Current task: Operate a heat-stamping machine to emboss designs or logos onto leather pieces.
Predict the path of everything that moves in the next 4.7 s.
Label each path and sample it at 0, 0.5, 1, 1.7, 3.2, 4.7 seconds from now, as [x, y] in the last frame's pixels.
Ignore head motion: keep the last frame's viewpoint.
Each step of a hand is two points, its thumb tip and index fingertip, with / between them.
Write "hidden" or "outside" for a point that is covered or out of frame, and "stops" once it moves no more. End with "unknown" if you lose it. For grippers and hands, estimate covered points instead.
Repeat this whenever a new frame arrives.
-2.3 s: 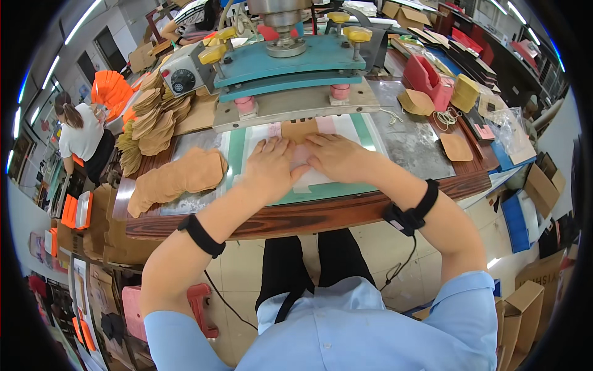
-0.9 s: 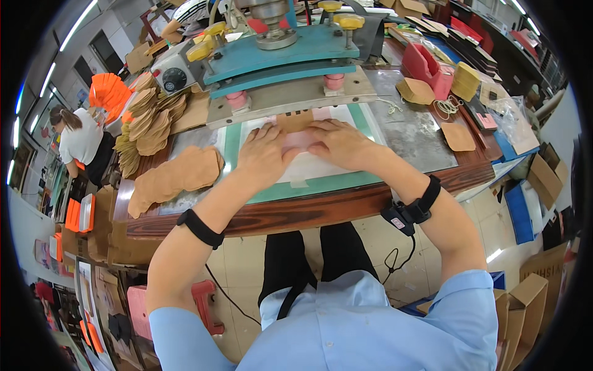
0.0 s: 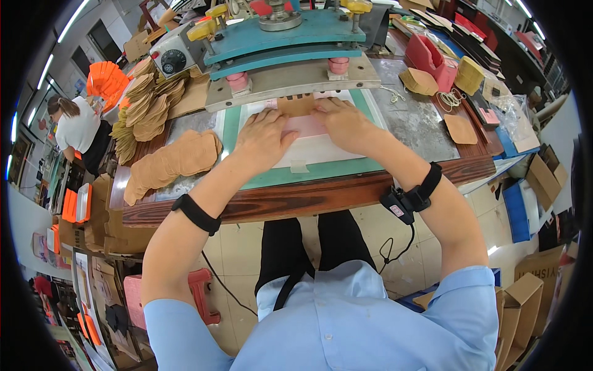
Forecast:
left hand: [294, 134]/[284, 115] [293, 136]/[282, 116] [305, 287]/[308, 280] [237, 182]/[247, 169] [242, 180]/[250, 166] unknown
right hand: [330, 124]/[316, 111] [328, 124]/[315, 112] [355, 258]/[346, 253] [370, 165]/[357, 158] [368, 159]/[354, 149] [365, 160]/[354, 150]

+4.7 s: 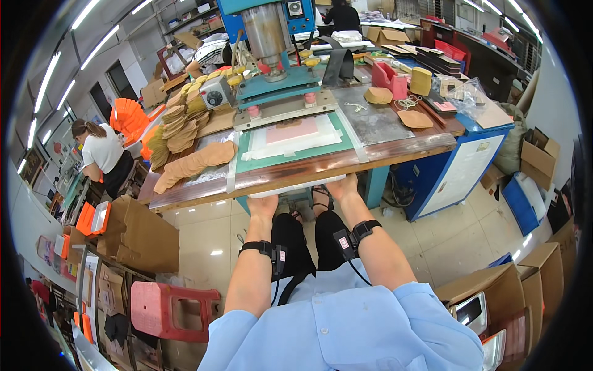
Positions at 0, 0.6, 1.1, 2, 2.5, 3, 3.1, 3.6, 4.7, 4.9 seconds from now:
tan leather piece: [289, 124] [289, 124] [289, 124] [290, 124] [247, 153] [219, 155] stops
tan leather piece: [415, 119] [415, 119] [415, 119] [415, 119] [415, 119] [413, 115] [420, 117] [419, 119] [293, 128] [286, 124]
right hand: [345, 162]/[336, 155] [346, 161]/[334, 154] [346, 161]/[335, 154] [285, 139]/[283, 126] [336, 149]/[332, 138] [414, 124]/[418, 122] [419, 124]/[423, 122] [422, 126]/[424, 125] [310, 150]/[306, 138] [299, 143]/[297, 133]

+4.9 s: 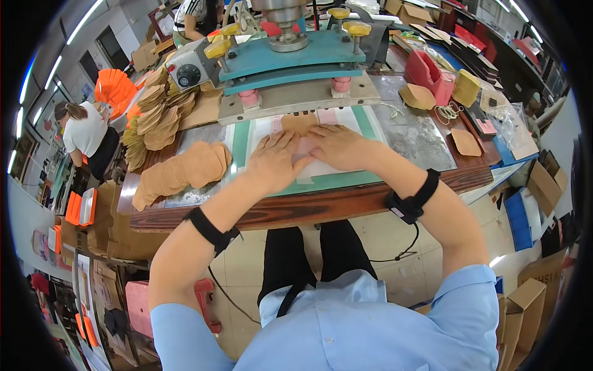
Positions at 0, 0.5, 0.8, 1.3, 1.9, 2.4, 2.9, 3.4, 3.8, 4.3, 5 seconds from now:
left hand: [308, 161]/[294, 134] [307, 155]/[293, 129] [308, 154]/[294, 130] [299, 148]/[290, 130] [294, 144]/[292, 132] [309, 296]/[311, 291] [254, 198]/[266, 187] [251, 193]/[261, 183] [252, 191]/[260, 181] [252, 189]/[260, 178] [254, 189]/[260, 174]
right hand: [316, 153]/[313, 134] [320, 148]/[316, 129] [325, 142]/[321, 130] [328, 138]/[321, 130] [333, 139]/[322, 130] [369, 269]/[355, 266] [376, 176]/[362, 169] [378, 176]/[358, 163] [378, 174]/[361, 164] [371, 171]/[366, 178] [373, 171]/[364, 171]

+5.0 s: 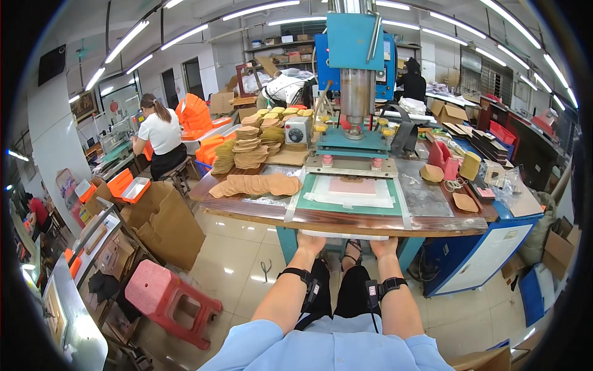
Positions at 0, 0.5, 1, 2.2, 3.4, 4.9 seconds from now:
tan leather piece: [351, 180] [351, 180] [351, 180] [351, 180] [355, 178] [285, 186]
tan leather piece: [465, 202] [465, 202] [465, 202] [465, 202] [465, 202] [364, 185]
left hand: [307, 220]/[314, 211] [310, 220]/[317, 211] [305, 218]/[313, 211] [302, 218]/[312, 211] [326, 192]/[331, 195] [358, 213]/[359, 197]
right hand: [395, 224]/[388, 221] [397, 224]/[388, 216] [394, 226]/[387, 220] [393, 227]/[385, 217] [345, 192]/[346, 182] [368, 199]/[366, 195]

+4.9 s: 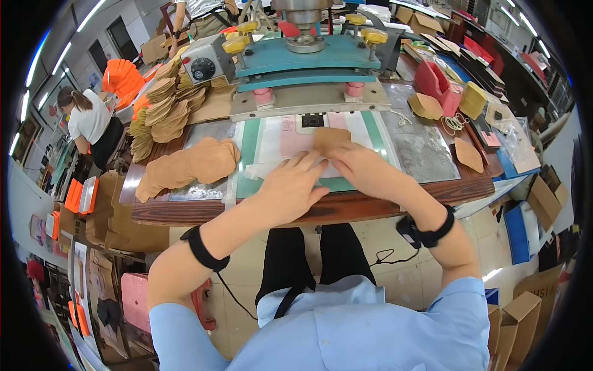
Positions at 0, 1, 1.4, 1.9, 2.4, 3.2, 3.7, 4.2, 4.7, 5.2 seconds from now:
tan leather piece: [332, 140] [313, 123] stops
left hand: [327, 189]/[326, 162] [319, 154]/[309, 132] [312, 151]/[305, 133] [306, 150]/[301, 135] [304, 151]/[298, 141] [258, 194]/[269, 184] [252, 190]/[262, 184] [252, 190]/[263, 176] stops
right hand: [340, 164]/[337, 155] [339, 146]/[328, 133] [343, 141]/[332, 133] [343, 141]/[331, 134] [350, 145]/[337, 136] [381, 183]/[369, 173] [379, 180]/[368, 171] [375, 177]/[364, 166] stops

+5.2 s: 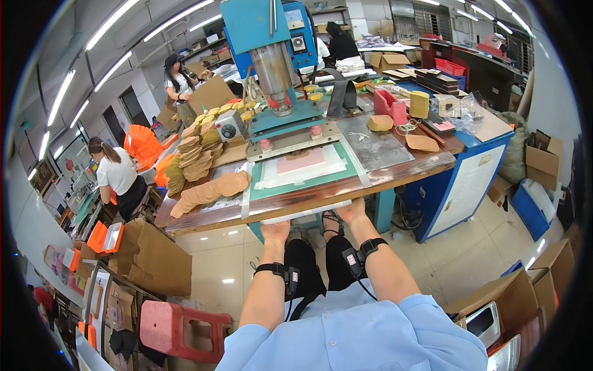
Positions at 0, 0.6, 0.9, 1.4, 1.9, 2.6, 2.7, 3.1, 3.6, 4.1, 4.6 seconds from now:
tan leather piece: [297, 156] [297, 156] [297, 156] [297, 156] [297, 156] [297, 156] [297, 156] [297, 156] [275, 174] [243, 173] [228, 174]
tan leather piece: [422, 143] [422, 143] [422, 143] [422, 143] [422, 143] [422, 143] [422, 143] [422, 143] [422, 143] [416, 142] [339, 157]
left hand: [263, 212]/[269, 200] [263, 213]/[269, 201] [263, 213]/[269, 201] [263, 213]/[270, 201] [263, 213]/[269, 201] [263, 213]/[273, 203] [272, 221]/[286, 217] [292, 207]/[301, 216] [267, 173]/[270, 175] [240, 185]/[239, 173] [263, 189]/[265, 176]
right hand: [353, 187]/[344, 181] [355, 187]/[344, 181] [355, 187]/[344, 181] [354, 187]/[344, 180] [354, 188]/[343, 181] [354, 193]/[343, 191] [350, 208]/[340, 209] [302, 175]/[300, 170] [295, 186]/[289, 180] [414, 144]/[419, 144] [340, 152]/[343, 155]

